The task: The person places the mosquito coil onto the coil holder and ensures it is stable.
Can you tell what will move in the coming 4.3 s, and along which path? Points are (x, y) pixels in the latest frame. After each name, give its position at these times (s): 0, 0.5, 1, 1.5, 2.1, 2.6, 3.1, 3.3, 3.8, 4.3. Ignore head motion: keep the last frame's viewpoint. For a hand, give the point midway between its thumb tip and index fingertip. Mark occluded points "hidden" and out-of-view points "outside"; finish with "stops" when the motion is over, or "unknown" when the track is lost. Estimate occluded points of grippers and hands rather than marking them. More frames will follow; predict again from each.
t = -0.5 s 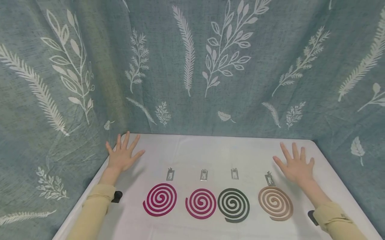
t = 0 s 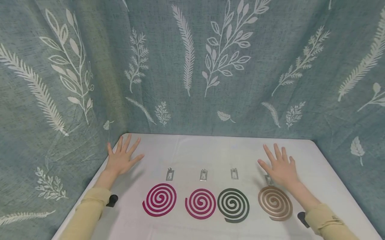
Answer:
left hand: (136, 146) (139, 152) (144, 159) (146, 169) (147, 177) (147, 182) (147, 185) (148, 186) stops
right hand: (252, 151) (238, 159) (223, 166) (211, 172) (203, 176) (196, 181) (185, 185) (181, 187) (172, 192) (169, 193)

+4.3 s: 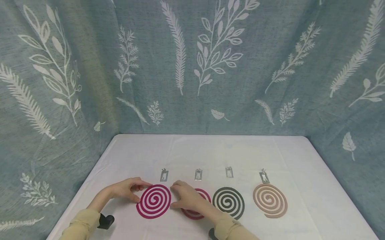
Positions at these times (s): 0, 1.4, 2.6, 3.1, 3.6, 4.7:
magenta mosquito coil: (154, 201) (155, 201) (155, 199) (156, 196) (156, 190) (160, 171)
left hand: (141, 190) (143, 190) (141, 189) (142, 188) (140, 182) (141, 164)
right hand: (164, 194) (162, 195) (162, 193) (163, 189) (164, 183) (170, 167)

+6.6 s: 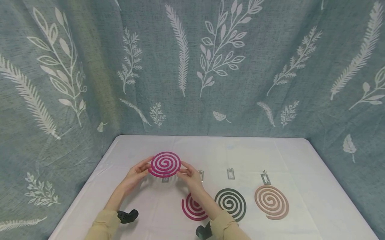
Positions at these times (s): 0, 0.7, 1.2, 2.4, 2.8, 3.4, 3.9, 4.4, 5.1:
magenta mosquito coil: (165, 164) (166, 167) (165, 167) (166, 170) stops
left hand: (147, 162) (148, 164) (148, 166) (148, 168) stops

